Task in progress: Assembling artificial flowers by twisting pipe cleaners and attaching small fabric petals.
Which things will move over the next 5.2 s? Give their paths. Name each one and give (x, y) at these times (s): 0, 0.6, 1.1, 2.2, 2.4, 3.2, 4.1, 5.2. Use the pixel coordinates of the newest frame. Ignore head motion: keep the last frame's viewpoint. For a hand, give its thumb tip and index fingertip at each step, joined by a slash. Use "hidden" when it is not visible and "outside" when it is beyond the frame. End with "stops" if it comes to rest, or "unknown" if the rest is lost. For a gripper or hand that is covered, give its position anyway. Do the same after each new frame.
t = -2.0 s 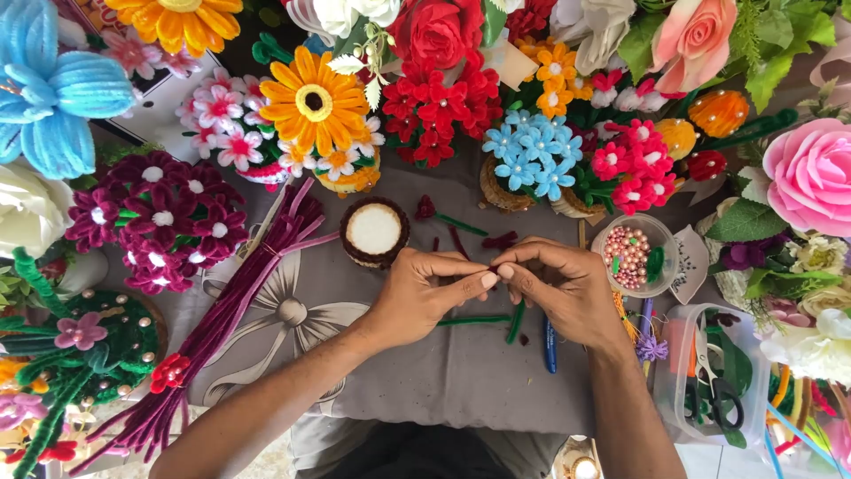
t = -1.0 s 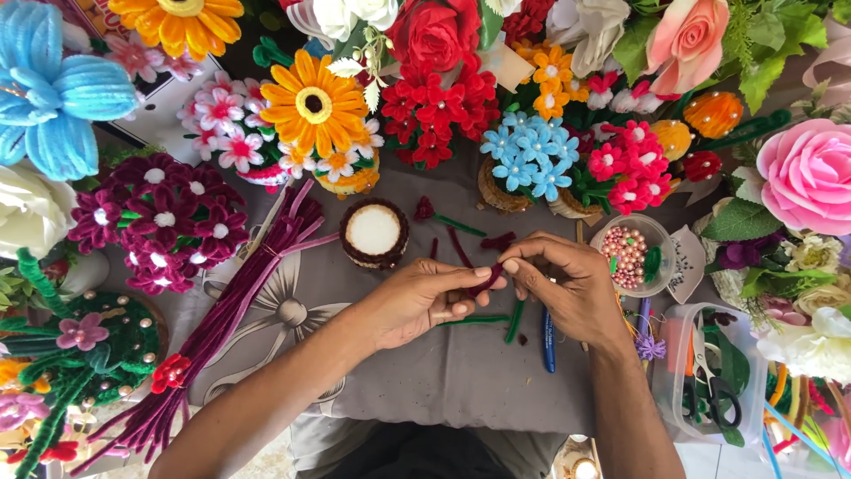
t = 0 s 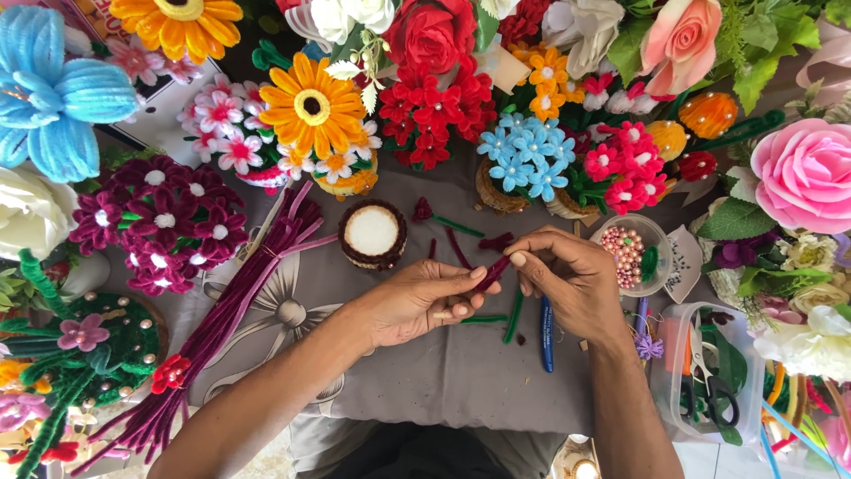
folded maroon pipe cleaner petal: (492, 274) (496, 275) (499, 269) (494, 248) stops
left hand: (484, 273)/(494, 290) (487, 284)/(496, 298) (480, 277)/(492, 288) (473, 261)/(478, 256) (450, 247)/(454, 242) (476, 263)/(486, 251) (430, 238)/(429, 234) (443, 240)/(440, 236)
right hand: (516, 254)/(511, 258) (519, 254)/(513, 258) (523, 253)/(515, 259) (521, 247)/(514, 244) (521, 242)/(517, 239) (516, 247)/(513, 239) (524, 234)/(518, 235) (479, 287)/(479, 278)

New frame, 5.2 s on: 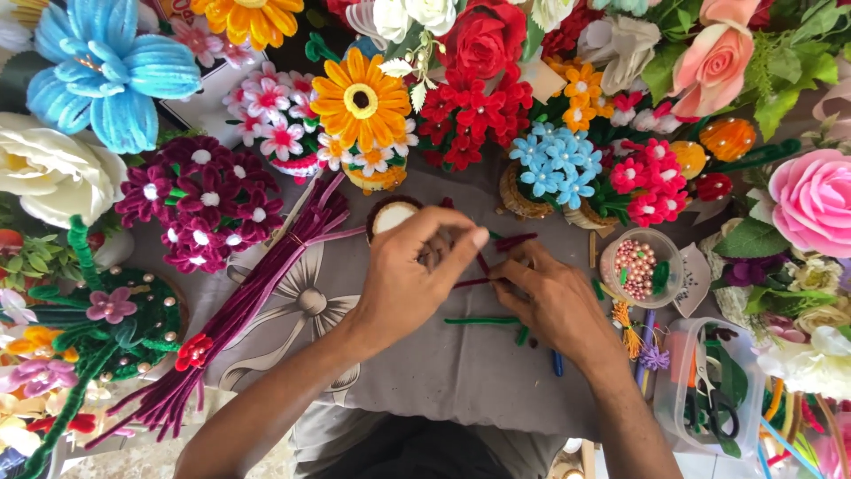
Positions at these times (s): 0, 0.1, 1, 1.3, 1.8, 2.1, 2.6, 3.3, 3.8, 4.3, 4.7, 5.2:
short green pipe cleaner stem: (523, 335) (523, 335) (523, 335) (523, 335) (523, 335) (523, 335) (523, 335) (514, 322) (469, 308) (464, 321) (472, 324) (485, 317)
green pipe cleaner piece: (481, 321) (481, 321) (489, 346) (407, 342) (375, 344) (328, 318) (346, 288) (340, 293) stops
bunch of short straight maroon pipe cleaners: (480, 271) (480, 271) (435, 274) (413, 273) (394, 289) (349, 275) (367, 272) stops
left hand: (478, 236)/(474, 233) (478, 272)/(473, 259) (460, 354)/(456, 353) (382, 354)/(382, 344) (351, 363)/(348, 351) (314, 344)/(307, 335) (337, 313)/(331, 305) (441, 344)/(443, 324) (480, 289)/(482, 293) (471, 303)/(476, 310) (479, 309)/(484, 310) (495, 302)/(496, 302)
right hand: (497, 287)/(498, 279) (497, 281)/(499, 271) (471, 291)/(473, 283) (452, 272)/(447, 259) (438, 299)/(439, 286) (381, 297)/(380, 277) (511, 302)/(533, 300) (510, 322)/(518, 334) (514, 291)/(514, 272) (537, 330)/(533, 325) (530, 355)/(532, 347) (591, 298)/(597, 282)

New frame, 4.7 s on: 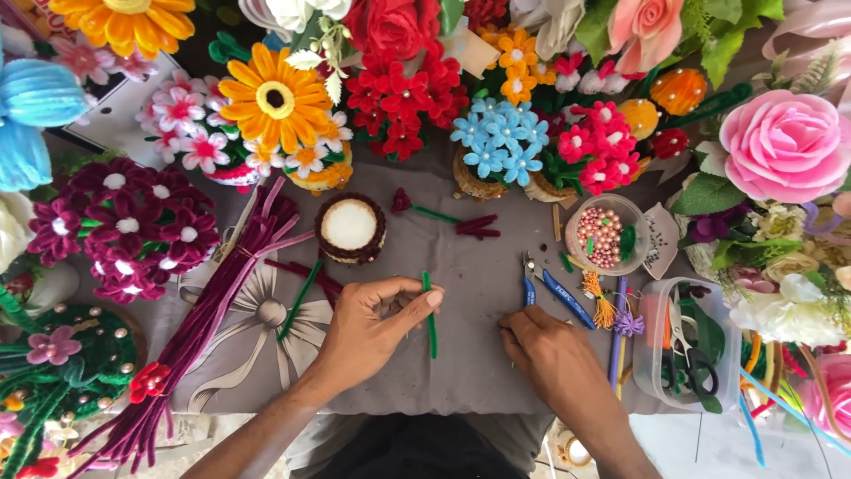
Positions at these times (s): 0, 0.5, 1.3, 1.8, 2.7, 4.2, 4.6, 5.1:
short green pipe cleaner stem: (431, 315) (446, 308) (448, 275) (476, 234) (438, 262) (510, 264) (507, 257) (507, 245)
left hand: (436, 299)/(446, 299) (451, 291)/(456, 289) (473, 252)/(475, 246) (458, 263)/(465, 244) (428, 232)/(431, 219) (465, 253)/(469, 246) (459, 235)/(467, 221) (470, 243)/(469, 236)
right hand: (506, 335)/(507, 327) (558, 271)/(563, 255) (472, 239)/(468, 236) (517, 212)/(515, 212) (471, 304)/(468, 300) (502, 252)/(491, 250) (497, 247)/(493, 250) (497, 239)/(491, 225)

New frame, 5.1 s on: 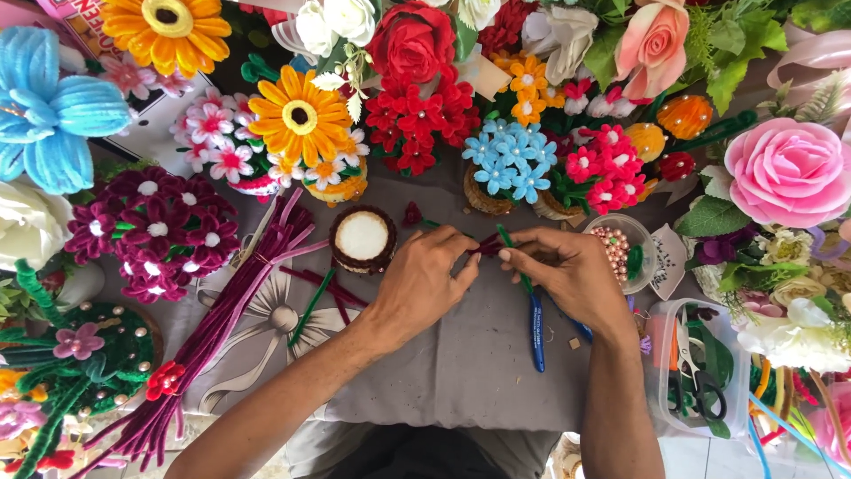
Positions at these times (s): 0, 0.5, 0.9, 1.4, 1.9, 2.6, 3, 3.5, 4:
short green pipe cleaner stem: (515, 259) (509, 266) (507, 269) (504, 268) (503, 277) (508, 285) (514, 284) (538, 277) (539, 277)
folded maroon pipe cleaner petal: (488, 246) (485, 242) (483, 239) (479, 238) (477, 236) (483, 238) (483, 238) (501, 238) (507, 237)
right hand: (506, 254)/(500, 241) (499, 258)/(491, 259) (493, 262)/(486, 267) (492, 262)/(484, 262) (489, 268)/(484, 274) (490, 263)/(482, 269) (490, 259)/(484, 267) (517, 249)/(513, 255) (516, 246)/(512, 253)

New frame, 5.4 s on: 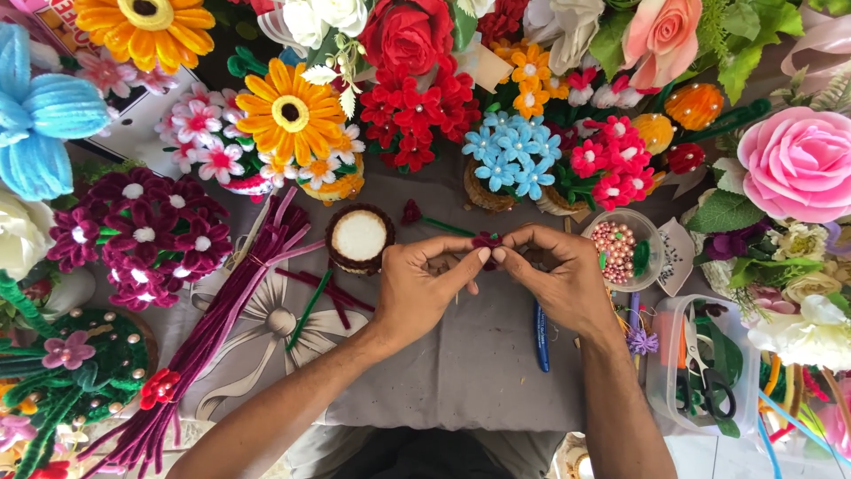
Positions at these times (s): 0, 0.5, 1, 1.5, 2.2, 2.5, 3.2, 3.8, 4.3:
folded maroon pipe cleaner petal: (483, 243) (478, 242) (480, 243) (479, 238) (485, 247) (485, 250) (496, 239) (497, 235) (491, 226)
left hand: (484, 252)/(485, 244) (480, 254)/(478, 245) (478, 253)/(474, 243) (477, 244)/(471, 237) (481, 250)/(484, 247) (481, 252)/(485, 245) (484, 256)/(485, 250) (490, 273)/(485, 274) (493, 260)/(486, 258)

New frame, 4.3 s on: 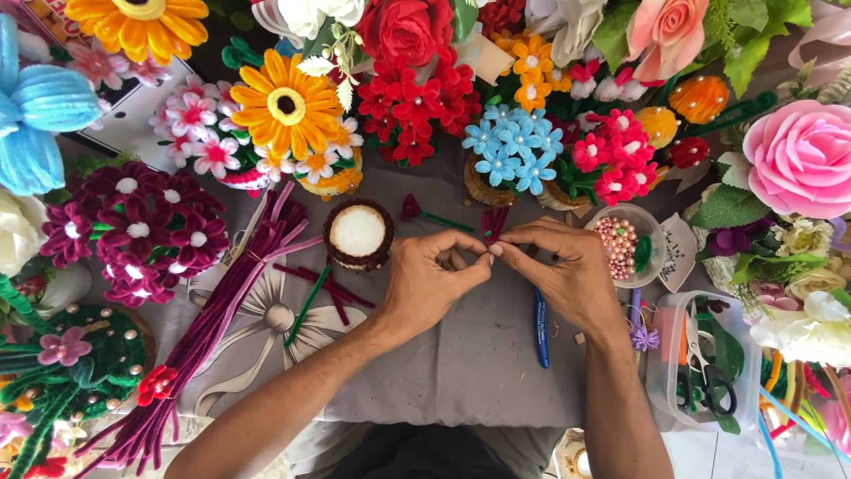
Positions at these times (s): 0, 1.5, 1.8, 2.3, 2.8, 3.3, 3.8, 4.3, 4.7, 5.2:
folded maroon pipe cleaner petal: (495, 221) (492, 234) (486, 239) (485, 235) (488, 242) (492, 247) (496, 252) (492, 252) stops
folded maroon pipe cleaner petal: (491, 221) (488, 234) (484, 239) (481, 234) (487, 242) (492, 247) (496, 252) (492, 252) stops
folded maroon pipe cleaner petal: (489, 245) (484, 235) (479, 239) (476, 232) (485, 243) (490, 248) (495, 252) (490, 252) stops
left hand: (493, 256)/(486, 253) (484, 252)/(480, 240) (477, 253)/(473, 244) (474, 240)/(469, 232) (482, 246)/(484, 240) (483, 253)/(487, 249) (494, 262)/(504, 244) (489, 262)/(493, 241) (484, 255)/(485, 235) (492, 253)/(493, 237)
right hand: (498, 245)/(496, 245) (498, 253)/(498, 254) (495, 253)/(496, 256) (500, 251)/(499, 252) (495, 254)/(490, 258) (497, 254)/(492, 265) (500, 258)/(496, 275) (497, 262)/(490, 274) stops

